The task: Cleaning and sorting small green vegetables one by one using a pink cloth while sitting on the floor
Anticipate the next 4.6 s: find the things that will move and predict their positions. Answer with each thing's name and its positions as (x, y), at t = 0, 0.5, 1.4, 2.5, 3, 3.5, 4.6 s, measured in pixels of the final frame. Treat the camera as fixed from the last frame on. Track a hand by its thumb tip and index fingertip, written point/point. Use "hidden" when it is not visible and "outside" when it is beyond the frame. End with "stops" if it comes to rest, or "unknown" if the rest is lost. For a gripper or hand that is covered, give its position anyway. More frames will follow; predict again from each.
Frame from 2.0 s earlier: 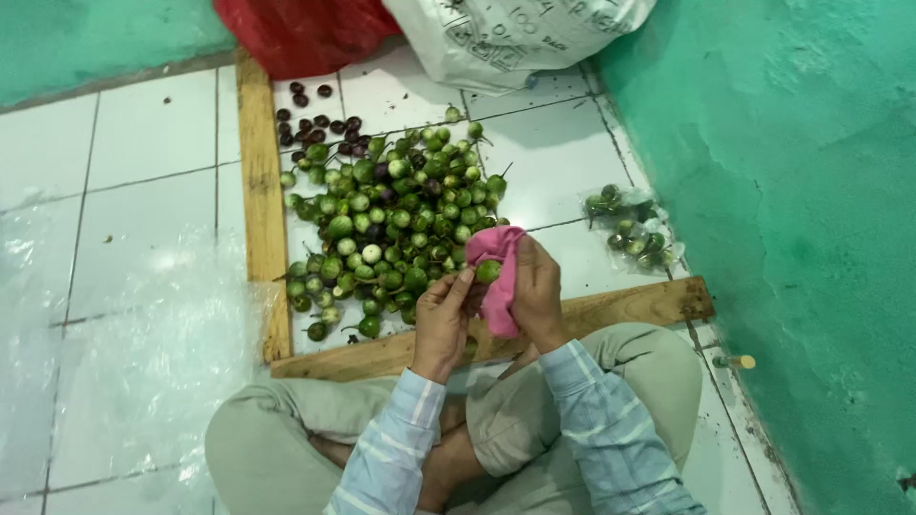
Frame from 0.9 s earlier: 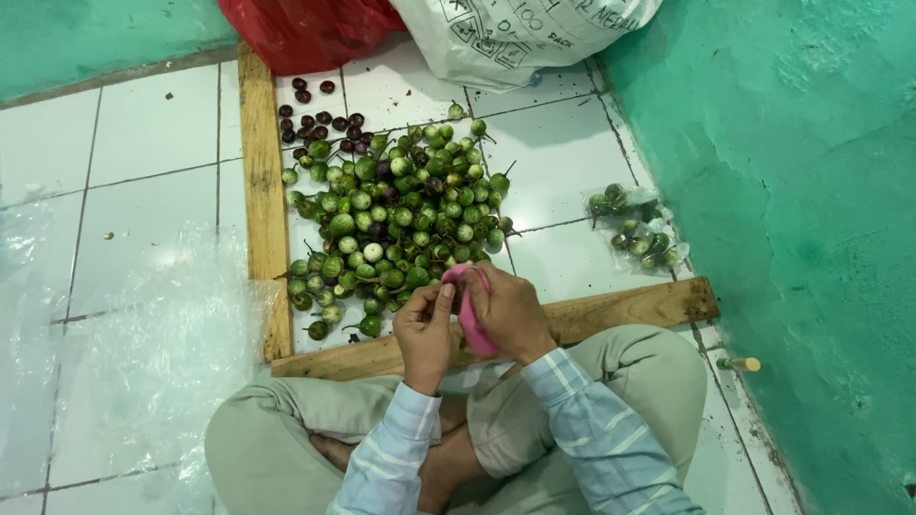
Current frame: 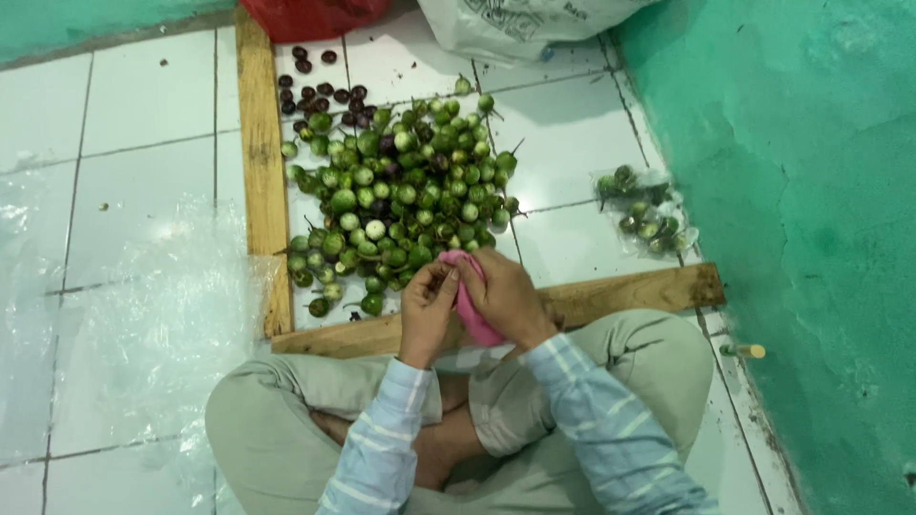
pink cloth: (471, 299) (512, 256) (541, 236) (550, 238) (557, 236) (560, 235) (473, 271)
small round green eggplant: hidden (434, 320) (444, 329) (446, 338) stops
left hand: (455, 268)/(458, 277) (444, 309)/(442, 315) (453, 326)/(438, 322) (454, 286)/(444, 295) (480, 284)/(480, 265) (496, 273)/(497, 267) (444, 271)/(453, 258)
right hand: (454, 261)/(466, 274) (547, 214)/(535, 247) (566, 200)/(565, 209) (578, 208)/(583, 218) (592, 208)/(591, 216) (593, 210)/(590, 214) (465, 251)/(460, 223)

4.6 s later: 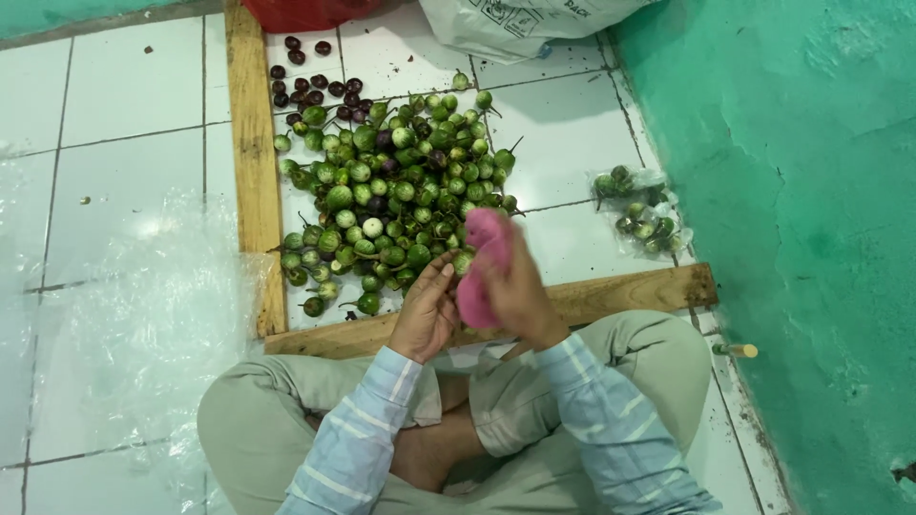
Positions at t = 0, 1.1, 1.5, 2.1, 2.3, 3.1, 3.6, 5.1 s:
pink cloth: (484, 267) (479, 297) (487, 288) (481, 296) (490, 275) (502, 264) (490, 258) (505, 262)
small round green eggplant: (464, 262) (467, 269) (468, 272) (465, 270) (464, 270) (422, 320) (428, 336) (429, 335)
left hand: (448, 267)/(457, 254) (464, 292)/(466, 265) (469, 285)/(465, 261) (468, 289)/(469, 262) (455, 277)/(456, 264) (426, 316)/(421, 309) (430, 331)/(422, 325) (94, 388)/(32, 419)
right hand: (476, 246)/(469, 219) (460, 253)/(459, 276) (480, 235)/(474, 263) (468, 248)/(464, 271) (501, 233)/(478, 247) (505, 229)/(508, 238) (482, 300)/(486, 253) (192, 363)/(196, 356)

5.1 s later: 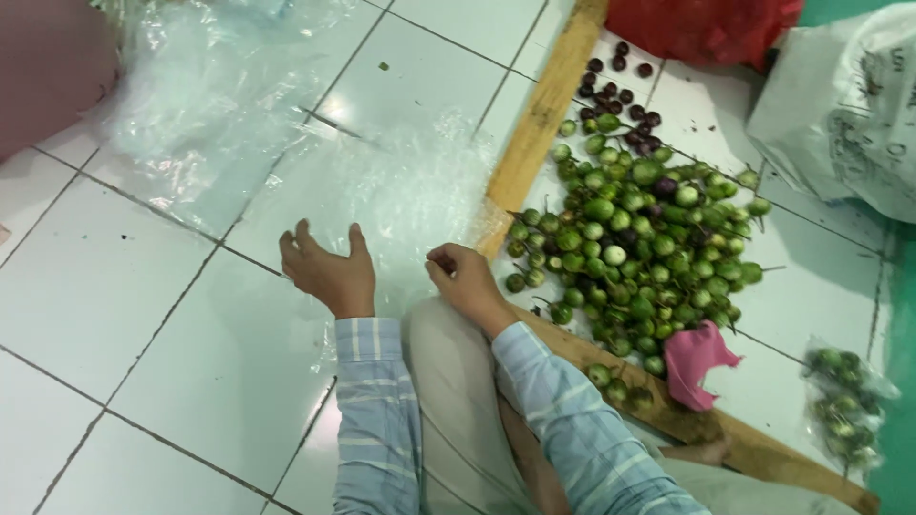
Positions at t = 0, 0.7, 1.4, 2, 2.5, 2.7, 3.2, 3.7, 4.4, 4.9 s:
small clear plastic bag: hidden (369, 244) (473, 279) (652, 381) (715, 406) (738, 414) (686, 349) (678, 348) (698, 373) (688, 364)
left hand: (354, 231)/(304, 223) (321, 233)/(320, 224) (403, 290)/(412, 286) (623, 376)/(621, 352) (718, 420)/(699, 395) (745, 409)/(727, 387) (681, 326)/(679, 325) (667, 324)/(673, 324) (693, 341)/(699, 345) (680, 322)/(686, 322)
right hand: (429, 264)/(429, 258) (416, 231)/(413, 239) (542, 265)/(549, 282) (672, 416)/(646, 421) (709, 429)/(729, 391) (707, 431)/(729, 393) (665, 391)/(676, 392) (645, 390)/(648, 390) (719, 368)/(724, 355) (769, 373)/(765, 361)

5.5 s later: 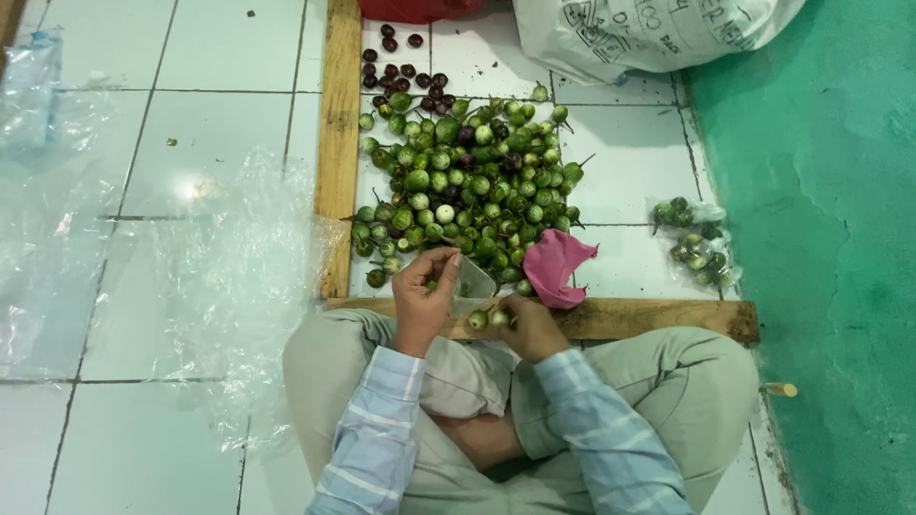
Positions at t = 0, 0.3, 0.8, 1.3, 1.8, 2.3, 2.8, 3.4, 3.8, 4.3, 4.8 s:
small round green eggplant: (498, 318) (519, 300) (468, 283) hidden hidden hidden hidden hidden hidden hidden hidden
small round green eggplant: (477, 319) (477, 319) (477, 319) (478, 323) (532, 276) hidden hidden hidden hidden hidden hidden
small clear plastic bag: (472, 283) (475, 287) (473, 286) (473, 288) (469, 284) (466, 285) (475, 280) (489, 297) (510, 317) (530, 293) (524, 361)
left hand: (454, 256)/(459, 252) (459, 260)/(464, 256) (457, 260)/(464, 258) (453, 258)/(462, 257) (449, 258)/(456, 256) (447, 258)/(456, 257) (455, 300)/(465, 249) (492, 297)/(495, 322) (505, 328)/(509, 330) (521, 300)/(520, 296) (543, 328)/(543, 341)
right hand: (499, 327)/(498, 305) (523, 305)/(503, 278) (497, 275)/(491, 268) (479, 334)/(469, 305) (538, 282)/(531, 262) (469, 307)/(467, 290) (481, 274)/(488, 289) (502, 295)/(481, 281) (532, 307)/(537, 321) (546, 284)/(537, 292) (520, 329)/(522, 332)

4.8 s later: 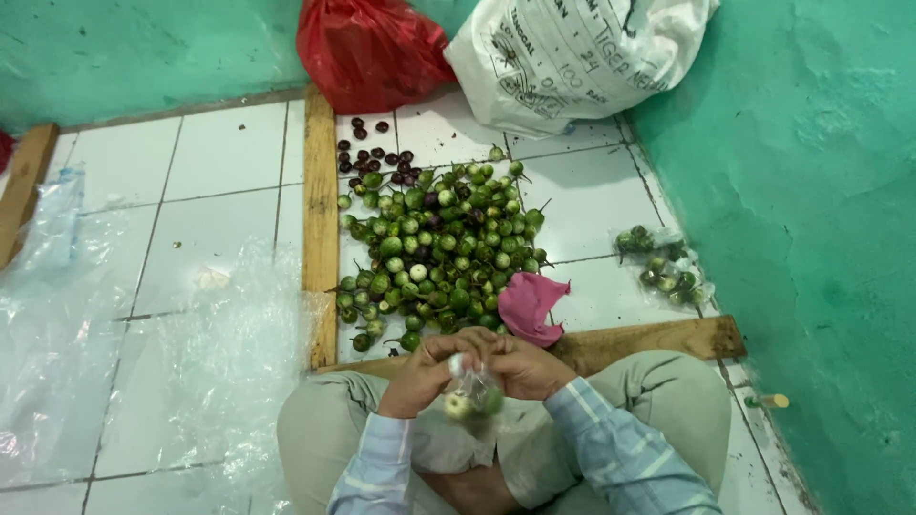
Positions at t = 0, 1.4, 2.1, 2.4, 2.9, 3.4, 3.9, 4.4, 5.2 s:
small clear plastic bag: (471, 395) (484, 336) (477, 340) (479, 351) (482, 339) (477, 343) (482, 354) (487, 345) (519, 325)
left hand: (477, 359)/(481, 372) (475, 334)/(477, 323) (473, 332)/(475, 336) (465, 341)/(470, 338) (474, 336)/(481, 332) (475, 330)/(484, 338) (472, 321)/(488, 332) (484, 331)/(492, 322) (511, 343)/(505, 318)
right hand: (471, 365)/(472, 367) (482, 333)/(475, 311) (481, 323)/(485, 305) (474, 329)/(470, 316) (478, 338)/(477, 331) (481, 343)/(481, 337) (485, 327)/(490, 314) (499, 310)/(501, 300) (518, 337)/(522, 321)

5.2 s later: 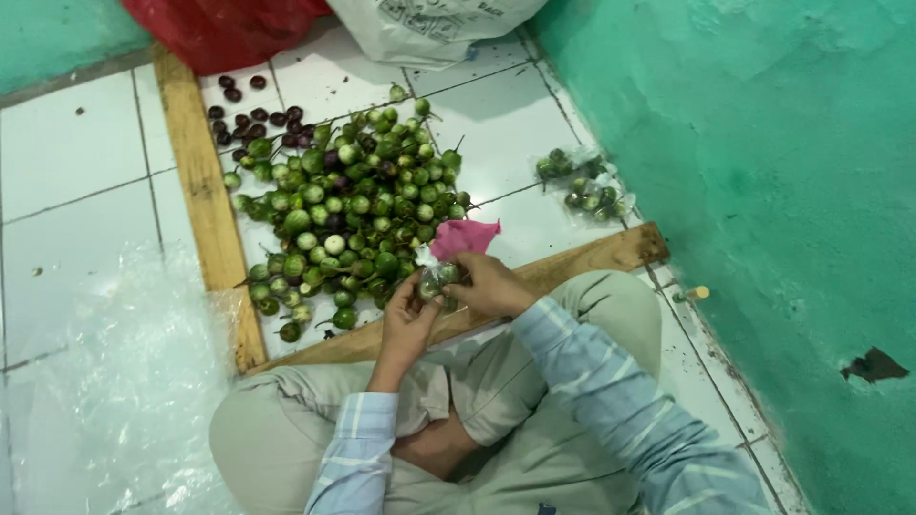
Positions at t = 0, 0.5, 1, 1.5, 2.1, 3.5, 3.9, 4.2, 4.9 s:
pink cloth: (464, 239) (464, 239) (464, 239) (464, 239) (464, 239) (420, 264) (440, 248) (431, 265) (457, 238)
small clear plastic bag: (438, 280) (559, 241) (565, 233) (609, 217) hidden (584, 221) stops
small round green eggplant: hidden hidden hidden hidden (437, 287) hidden (434, 315) hidden hidden
left hand: (443, 297)/(432, 273) (548, 269)/(536, 233) (561, 255)/(543, 223) (555, 265)/(559, 242) (446, 286)/(445, 275) (446, 295)/(440, 291) (460, 316)/(454, 313) (422, 264)/(426, 262) (338, 272)/(329, 281)
right hand: (444, 291)/(447, 273) (563, 243)/(566, 225) (567, 233)/(570, 219) (608, 224)/(618, 221) (521, 213)/(537, 203) (410, 255)/(419, 279) (458, 222)/(438, 257) (434, 231)/(430, 276) (461, 233)/(459, 224)

